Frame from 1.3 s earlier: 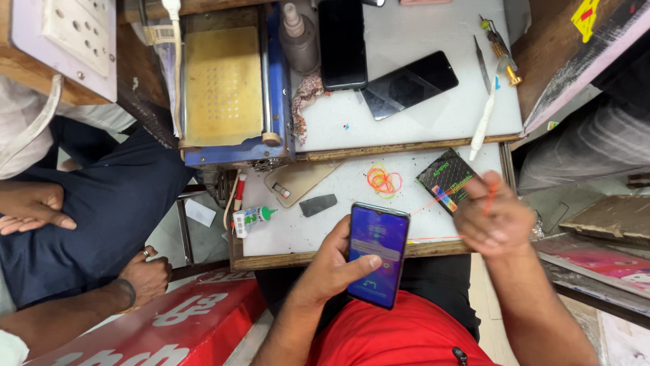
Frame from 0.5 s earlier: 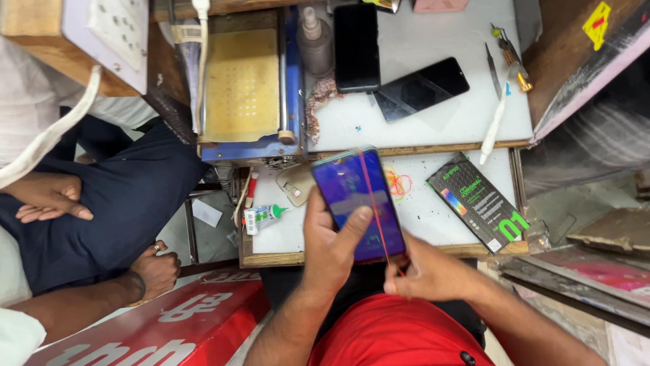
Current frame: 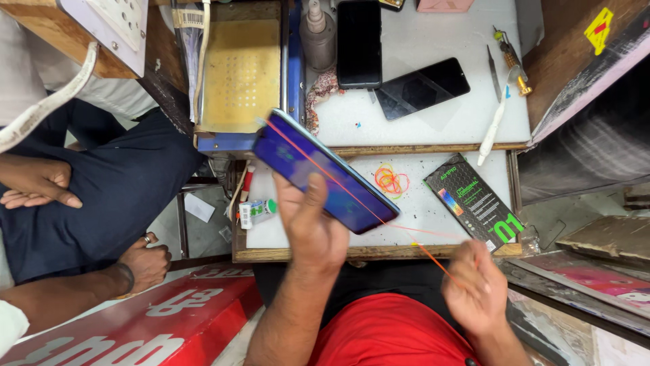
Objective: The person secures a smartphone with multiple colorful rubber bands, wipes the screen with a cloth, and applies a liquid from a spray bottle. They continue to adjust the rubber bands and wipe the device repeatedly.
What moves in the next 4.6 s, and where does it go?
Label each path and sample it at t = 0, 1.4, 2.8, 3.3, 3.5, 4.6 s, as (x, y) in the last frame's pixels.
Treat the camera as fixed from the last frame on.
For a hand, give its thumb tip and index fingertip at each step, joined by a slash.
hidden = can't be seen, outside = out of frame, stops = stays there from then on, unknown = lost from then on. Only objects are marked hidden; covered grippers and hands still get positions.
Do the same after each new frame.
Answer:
blue smartphone with screen film: (325, 173) (426, 260) (374, 209) (330, 228) (337, 230) (353, 226)
orange rubber band: (350, 193) (446, 267) (367, 226) (316, 235) (323, 238) (341, 230)
left hand: (319, 175)/(300, 144) (426, 268)/(422, 238) (343, 231)/(324, 205) (317, 212)/(312, 196) (328, 213)/(322, 194) (358, 215)/(348, 197)
right hand: (477, 240)/(482, 259) (501, 205)/(459, 215) (416, 214)/(407, 188) (420, 184)/(420, 175) (415, 179)/(416, 176) (423, 172)/(423, 168)

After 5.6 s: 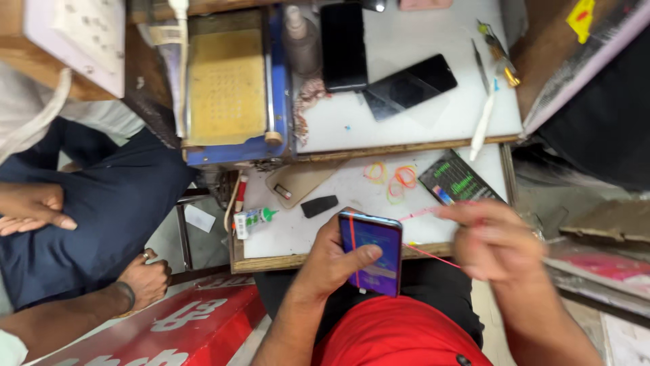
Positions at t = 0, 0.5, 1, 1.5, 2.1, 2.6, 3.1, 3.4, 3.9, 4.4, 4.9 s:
blue smartphone with screen film: (372, 252) (335, 218) (335, 203) (401, 220) (407, 262) (382, 245) (373, 202) (373, 212) (376, 261) (380, 248) (368, 243)
orange rubber band: (354, 250) (312, 223) (312, 217) (383, 229) (389, 257) (368, 239) (372, 188) (372, 201) (388, 256) (392, 244) (372, 241)
pink rubber band: (432, 234) (348, 223) (343, 212) (404, 217) (420, 265) (393, 250) (374, 218) (372, 228) (364, 271) (367, 255) (356, 248)
left hand: (375, 247)/(371, 225) (339, 214)/(326, 193) (327, 210)/(319, 177) (401, 233)/(396, 219) (421, 253)/(416, 229) (396, 239)/(378, 201) (337, 243)/(317, 221) (322, 247)/(309, 235) (328, 247)/(328, 232) (338, 227)/(342, 214) (351, 238)/(345, 215)
right hand: (487, 228)/(461, 208) (380, 268)/(370, 228) (495, 196)/(426, 191) (429, 220)/(398, 203) (472, 199)/(436, 216) (406, 213)/(399, 199) (416, 198)/(400, 182) (420, 218)/(404, 194) (416, 227)/(358, 240) (398, 227)/(355, 234) (384, 260)/(361, 233)

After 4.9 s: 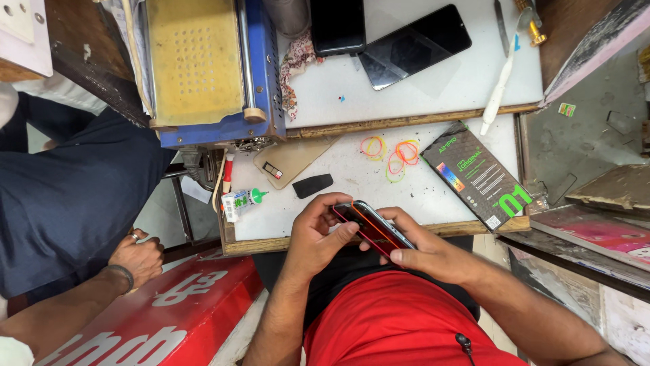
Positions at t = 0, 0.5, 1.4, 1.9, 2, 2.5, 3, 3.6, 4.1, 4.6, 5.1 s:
blue smartphone with screen film: (374, 230) (379, 224) (354, 213) (356, 224) stops
orange rubber band: (378, 229) (379, 225) (361, 202) (356, 210) stops
pink rubber band: (361, 235) (367, 230) (368, 224) (357, 233) stops
patterned pink cloth: (296, 65) (296, 65) (296, 65) (296, 65) (298, 56) (325, 40) (343, 170) (336, 199) (274, 201) (285, 82) (318, 51)
clear spray bottle: (288, 14) (288, 14) (288, 14) (288, 14) (288, 14) (288, 14) (288, 14) (288, 14) outside (339, 71) (343, 75)
left hand: (355, 226)/(349, 200) (342, 224)/(331, 205) (367, 230)/(344, 202) (332, 119)/(326, 105) (311, 87)/(299, 55) (305, 56)/(300, 54) (306, 172)/(304, 173) (315, 240)/(311, 220) (264, 195)/(221, 161) (273, 92)/(255, 84) (313, 55)/(313, 30)
right hand: (391, 252)/(366, 220) (409, 239)/(388, 206) (486, 202)/(465, 214) (404, 255)/(386, 243) (424, 228)/(414, 234) (412, 180)/(407, 162) (365, 150)/(352, 158) (340, 156)/(340, 164) (252, 9)/outside (327, 97)/(345, 5) (330, 99)/(347, 37)

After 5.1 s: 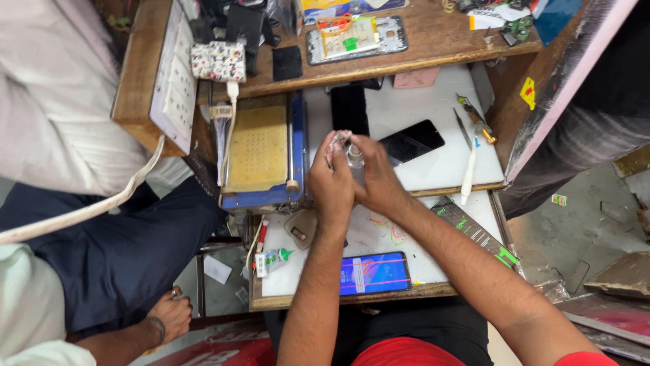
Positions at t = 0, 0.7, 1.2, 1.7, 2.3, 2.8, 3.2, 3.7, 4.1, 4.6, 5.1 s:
blue smartphone with screen film: (370, 273) (370, 273) (370, 273) (370, 273) (370, 273) (370, 273) (370, 273) (370, 273) (364, 279) (369, 275) (398, 262)
orange rubber band: (370, 262) (370, 262) (370, 262) (370, 262) (370, 262) (370, 262) (370, 262) (370, 262) (339, 267) (374, 265) (410, 257)
pink rubber band: (372, 284) (372, 284) (372, 284) (372, 284) (372, 284) (372, 284) (372, 284) (372, 284) (344, 290) (364, 284) (393, 274)
patterned pink cloth: (338, 144) (337, 150) (333, 148) (340, 151) (302, 223) (314, 252) (316, 273) (287, 306) (301, 307) (297, 301) (369, 244)
clear spray bottle: (354, 159) (352, 164) (350, 161) (355, 164) (351, 157) (351, 157) (355, 157) (326, 159) stops
left hand: (336, 147)/(335, 133) (334, 159)/(337, 136) (323, 159)/(323, 139) (332, 161)/(330, 140) (273, 217)/(291, 199) (285, 242)/(305, 228) (300, 255)/(308, 250) (284, 302)/(286, 304) (288, 297)/(295, 297) (300, 296)/(302, 294) (378, 236)/(371, 246)
right hand: (347, 174)/(356, 136) (345, 175)/(352, 141) (347, 178)/(355, 141) (347, 178)/(359, 140) (345, 123)/(365, 73) (333, 123)/(343, 73) (358, 180)/(360, 132) (359, 248)/(355, 214) (361, 290)/(336, 248) (358, 275)/(352, 260) (397, 235)/(389, 222)

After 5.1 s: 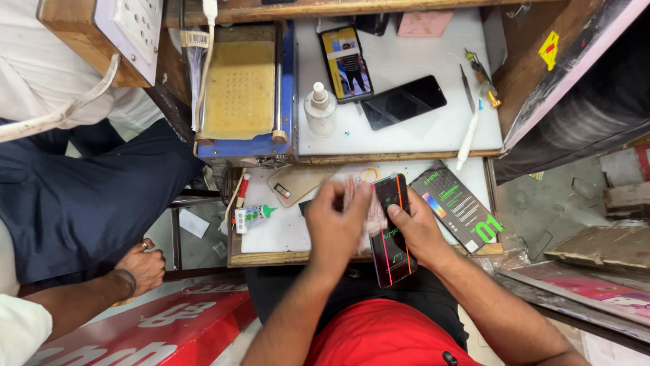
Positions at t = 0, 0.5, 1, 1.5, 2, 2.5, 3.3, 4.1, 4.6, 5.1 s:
blue smartphone with screen film: (391, 231) (417, 213) (408, 218) (434, 197) (411, 218) (400, 227) (411, 220) (410, 204) (444, 176) (453, 178)
orange rubber band: (403, 226) (428, 212) (420, 215) (447, 200) (424, 212) (417, 223) (428, 219) (427, 205) (455, 185) (460, 188)
pink rubber band: (384, 242) (412, 213) (400, 240) (421, 198) (394, 234) (389, 237) (400, 227) (399, 213) (438, 177) (444, 177)
patterned pink cloth: (366, 209) (414, 271) (399, 193) (409, 256) (392, 203) (351, 139) (362, 171) (388, 188) (413, 236) (422, 239)
left hand: (375, 202)/(366, 212) (418, 220)/(411, 231) (400, 191)/(398, 201) (402, 221)/(403, 225) (390, 176)/(388, 179) (345, 127)/(361, 148) (356, 151)/(356, 162) (404, 170)/(405, 179) (408, 240)/(396, 236) (427, 218)/(421, 226)
right hand: (394, 202)/(385, 188) (419, 188)/(402, 178) (413, 188)/(404, 177) (432, 177)/(427, 165) (407, 208)/(409, 187) (404, 216)/(403, 192) (410, 203)/(404, 186) (418, 185)/(417, 169) (461, 150)/(444, 149) (466, 152)/(449, 146)

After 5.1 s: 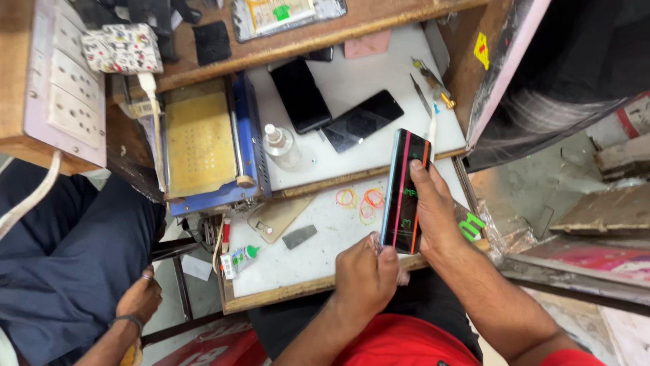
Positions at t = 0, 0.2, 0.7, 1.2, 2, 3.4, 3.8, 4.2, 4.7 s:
blue smartphone with screen film: (406, 192) (401, 200) (392, 197) (383, 264) (388, 256) (388, 264) (390, 263) (395, 259) (389, 262)
orange rubber band: (419, 198) (414, 206) (404, 205) (393, 259) (394, 253) (395, 262) (399, 264) stops
pink rubber band: (401, 191) (398, 192) (385, 194) (373, 278) (374, 269) (377, 278) stops
patterned pink cloth: (388, 259) (388, 256) (366, 260) (360, 236) (341, 246) (361, 242) (382, 235) (371, 252) (373, 234)
left hand: (386, 239)/(387, 246) (390, 241)/(394, 252) (366, 247)/(369, 248) (364, 241)/(358, 235) (364, 249)/(358, 235) (369, 235)/(366, 234) (386, 244)/(379, 247) (371, 246)/(368, 235) (374, 241)/(375, 238)
right hand: (416, 163)/(401, 159) (410, 166)/(396, 167) (411, 180)/(404, 163) (390, 278)/(355, 269) (390, 279)/(362, 258) (388, 288)/(367, 278) (390, 287)/(366, 275) (394, 287)/(369, 273) (390, 282)/(366, 269)

